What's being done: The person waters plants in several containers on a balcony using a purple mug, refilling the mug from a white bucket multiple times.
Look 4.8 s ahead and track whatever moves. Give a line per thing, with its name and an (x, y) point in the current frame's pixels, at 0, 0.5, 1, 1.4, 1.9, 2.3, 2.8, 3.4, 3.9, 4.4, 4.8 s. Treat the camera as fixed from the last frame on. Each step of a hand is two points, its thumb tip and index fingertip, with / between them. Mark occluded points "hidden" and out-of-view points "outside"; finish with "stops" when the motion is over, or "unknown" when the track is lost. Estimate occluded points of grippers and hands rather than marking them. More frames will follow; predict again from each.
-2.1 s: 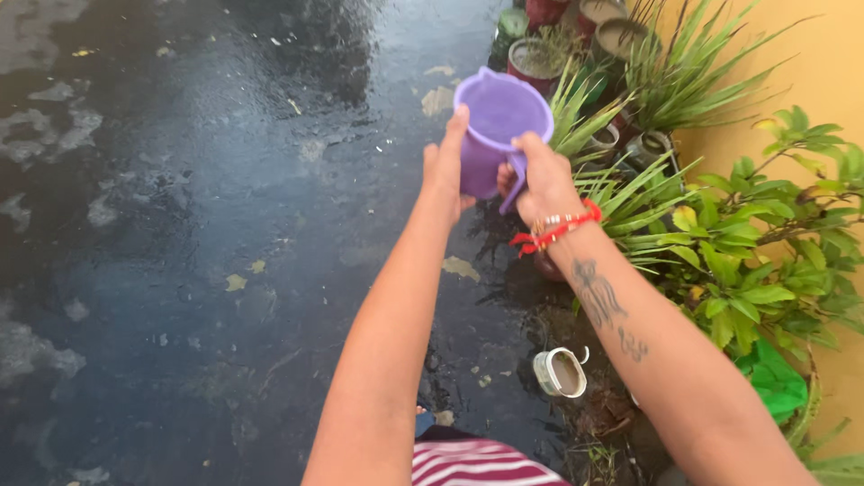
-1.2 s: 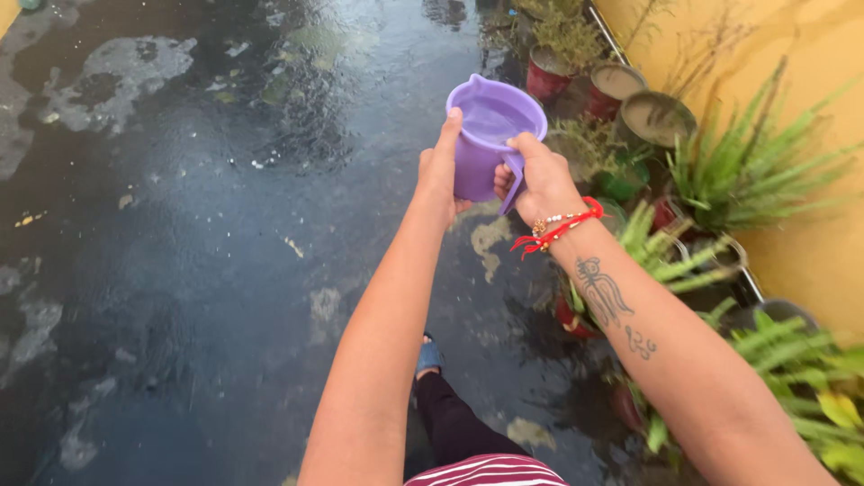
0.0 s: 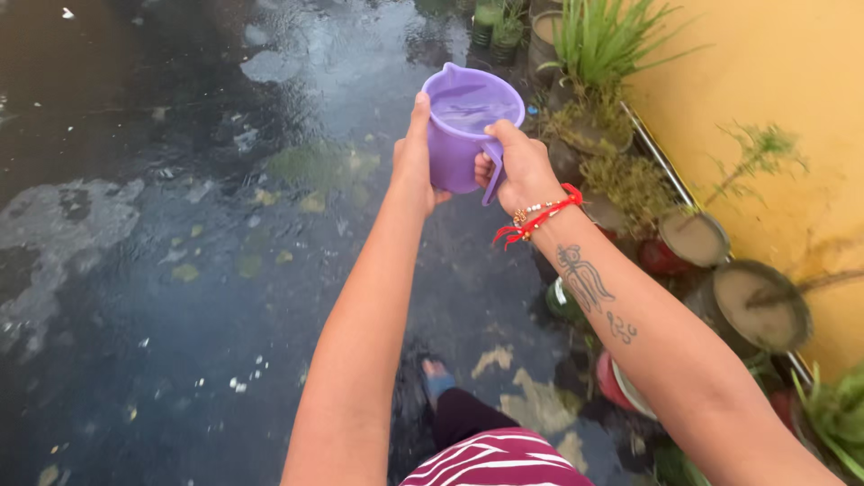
purple plastic mug: (470, 130) (431, 28) outside outside outside outside outside outside outside outside outside
left hand: (420, 97)/(444, 125) outside/(392, 50) outside outside outside outside outside outside outside outside outside
right hand: (491, 126)/(489, 143) (448, 22)/(447, 39) outside outside outside outside outside outside outside outside outside

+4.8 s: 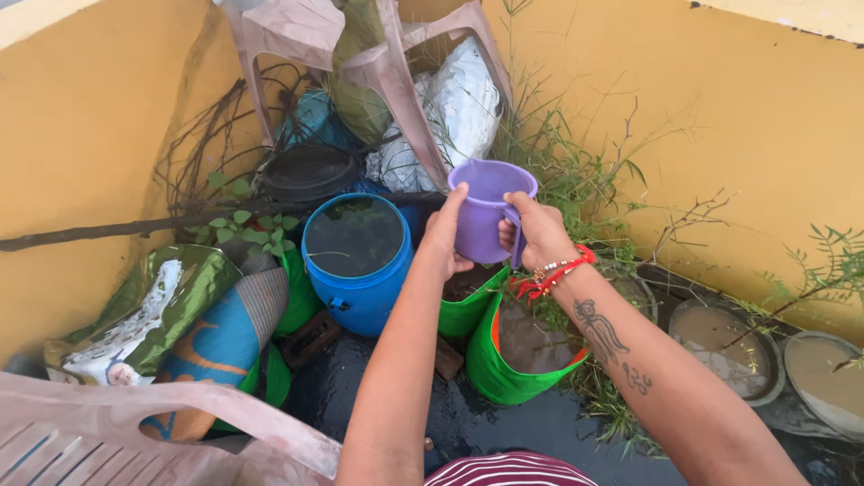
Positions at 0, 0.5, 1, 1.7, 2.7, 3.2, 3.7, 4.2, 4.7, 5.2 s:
purple plastic mug: (487, 212) (489, 217) (496, 222) (498, 222) (498, 226) stops

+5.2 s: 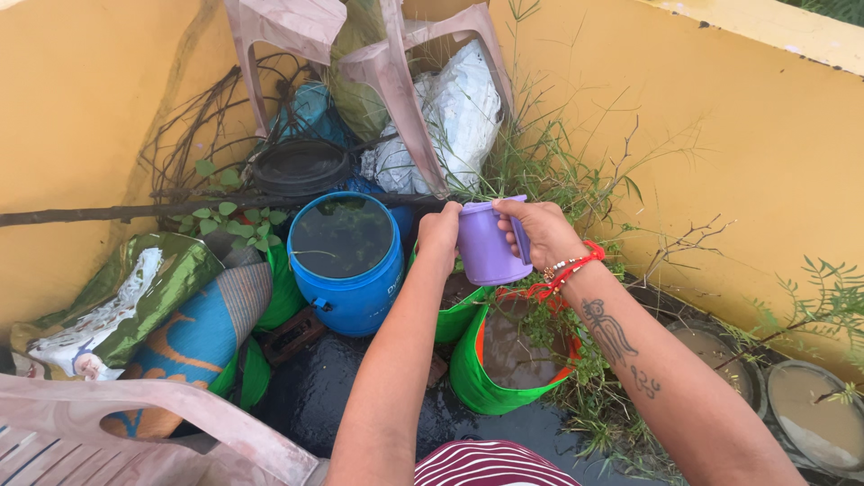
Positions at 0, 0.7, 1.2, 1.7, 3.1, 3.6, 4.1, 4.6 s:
purple plastic mug: (493, 240) (494, 243) (496, 240) (498, 240) (504, 238) (502, 235) (502, 217) (540, 183)
left hand: (458, 205)/(461, 221) (456, 208)/(457, 222) (458, 205)/(457, 217) (459, 207)/(462, 223) (458, 211)/(465, 236) (455, 209)/(461, 236) (466, 199)/(465, 218) (475, 204)/(472, 220)
right hand: (498, 202)/(503, 216) (494, 201)/(501, 214) (497, 201)/(501, 211) (496, 195)/(503, 207) (481, 184)/(499, 200) (475, 179)/(494, 197) (483, 183)/(496, 196) (500, 227)/(516, 216)

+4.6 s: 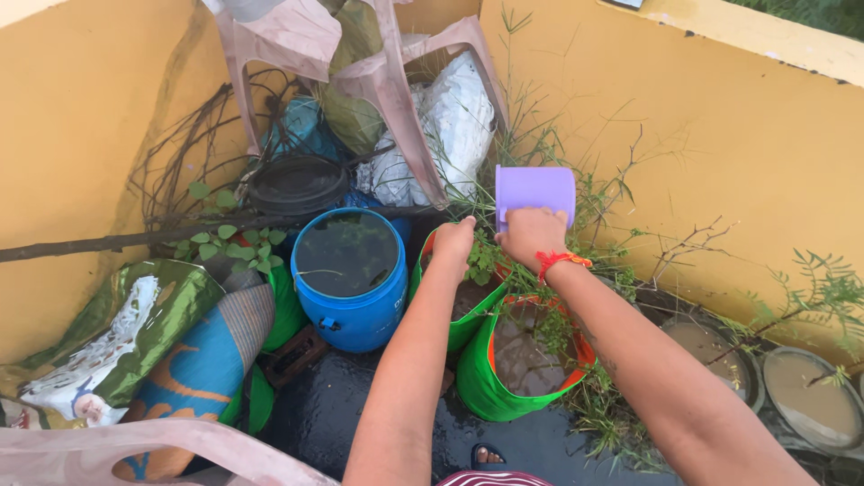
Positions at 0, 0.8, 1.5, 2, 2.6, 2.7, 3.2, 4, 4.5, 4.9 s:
purple plastic mug: (535, 196) (566, 242) outside hidden hidden hidden hidden hidden hidden hidden
left hand: (470, 218)/(468, 233) (514, 221)/(529, 253) outside unknown
right hand: (497, 240)/(512, 229) (589, 237)/(585, 250) outside unknown

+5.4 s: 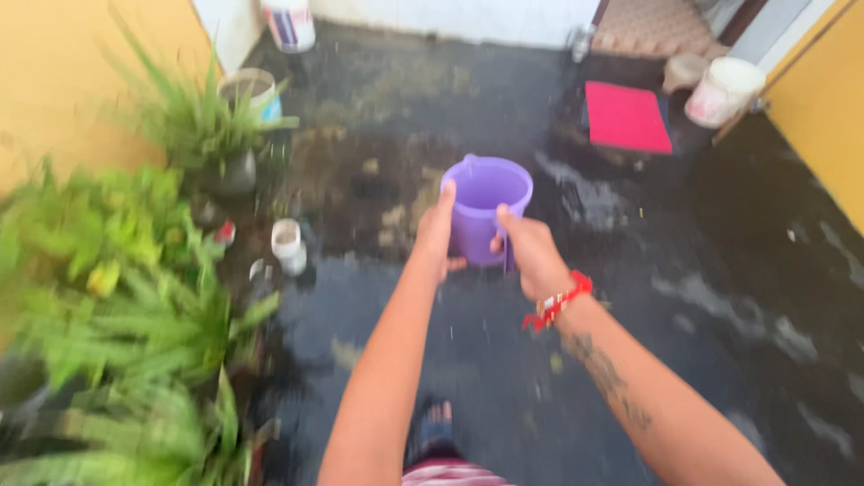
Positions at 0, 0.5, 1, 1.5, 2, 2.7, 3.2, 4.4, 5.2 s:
purple plastic mug: (485, 211) (515, 66) outside outside outside outside outside (457, 5) outside
left hand: (447, 183)/(461, 203) (493, 47)/(498, 70) outside outside outside outside outside outside outside
right hand: (503, 211)/(496, 236) (533, 60)/(525, 82) outside/(524, 5) outside outside outside outside (460, 8)/(465, 9) outside

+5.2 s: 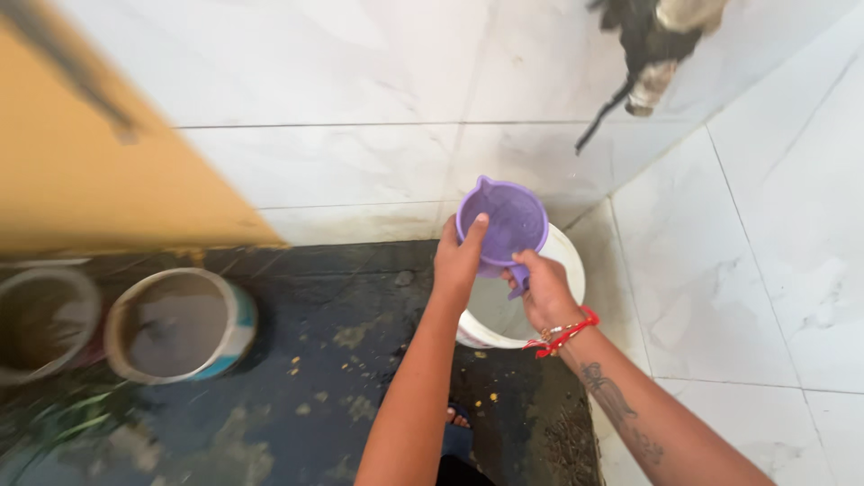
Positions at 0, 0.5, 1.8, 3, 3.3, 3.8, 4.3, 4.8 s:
purple plastic mug: (501, 228) (283, 177) outside hidden outside hidden hidden hidden
left hand: (482, 215)/(475, 211) (259, 180)/(258, 186) outside unknown
right hand: (517, 255)/(510, 258) (318, 176)/(321, 189) outside outside outside unknown

